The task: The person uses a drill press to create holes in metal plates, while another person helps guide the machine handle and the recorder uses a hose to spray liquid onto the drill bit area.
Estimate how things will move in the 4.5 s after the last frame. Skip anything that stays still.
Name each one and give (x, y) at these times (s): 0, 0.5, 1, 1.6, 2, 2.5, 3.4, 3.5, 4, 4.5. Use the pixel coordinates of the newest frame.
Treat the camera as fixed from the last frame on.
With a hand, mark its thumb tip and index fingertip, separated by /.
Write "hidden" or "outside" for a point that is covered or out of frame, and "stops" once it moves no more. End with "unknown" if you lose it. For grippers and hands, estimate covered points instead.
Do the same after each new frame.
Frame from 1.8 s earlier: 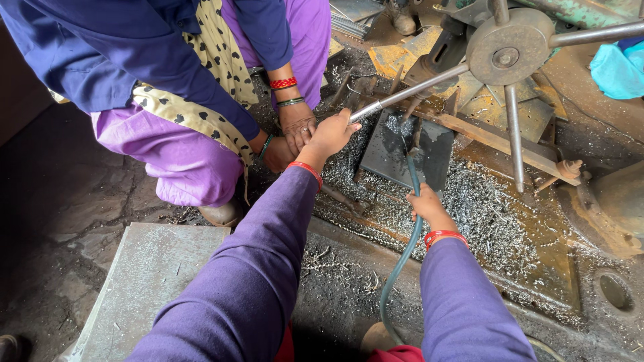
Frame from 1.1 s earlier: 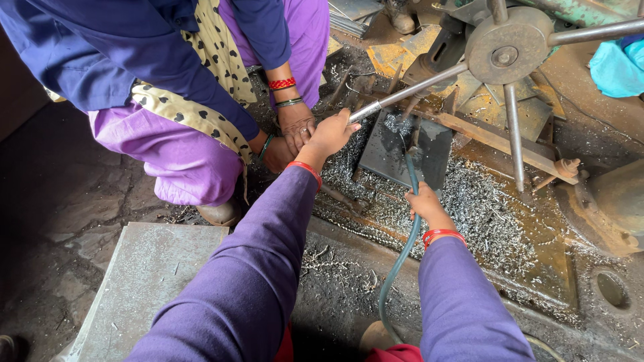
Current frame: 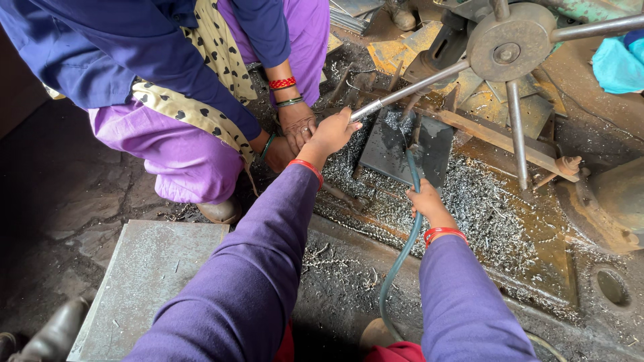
left hand: (359, 124)/(348, 119) (360, 125)/(348, 121) (361, 125)/(348, 122) (362, 128)/(350, 124) (364, 130)/(352, 127) (366, 132)/(354, 128) (370, 135)/(357, 131) (370, 137)/(357, 133) (373, 139)/(361, 136) (378, 124)/(366, 122)

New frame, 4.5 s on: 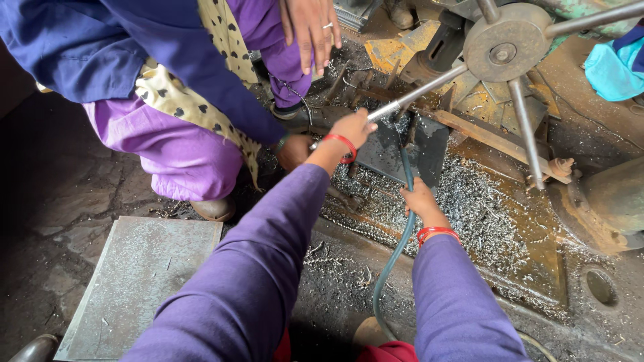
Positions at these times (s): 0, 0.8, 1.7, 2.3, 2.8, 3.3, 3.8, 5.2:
spoked metal drill press feed handle: (501, 54) (503, 52) (504, 55) (508, 78) (509, 82) (499, 82) (503, 87) (483, 86)
blue-green coolant hose: (408, 231) (405, 230) (412, 237) (410, 243) (412, 251) (411, 252) (410, 254) (417, 262)
left hand: (376, 125)/(363, 121) (406, 76)/(396, 76) (414, 95)/(389, 107) (420, 123)/(395, 132) (420, 125)/(396, 132) (412, 127)/(390, 136) (418, 138)/(393, 147) (421, 144)/(403, 142)
right hand: (400, 190)/(407, 188) (405, 180)/(404, 183) (416, 180)/(414, 185) (414, 185)/(414, 190) (416, 194)/(415, 198) (414, 193)/(413, 197) (417, 193)/(415, 198) (425, 205)/(421, 208)

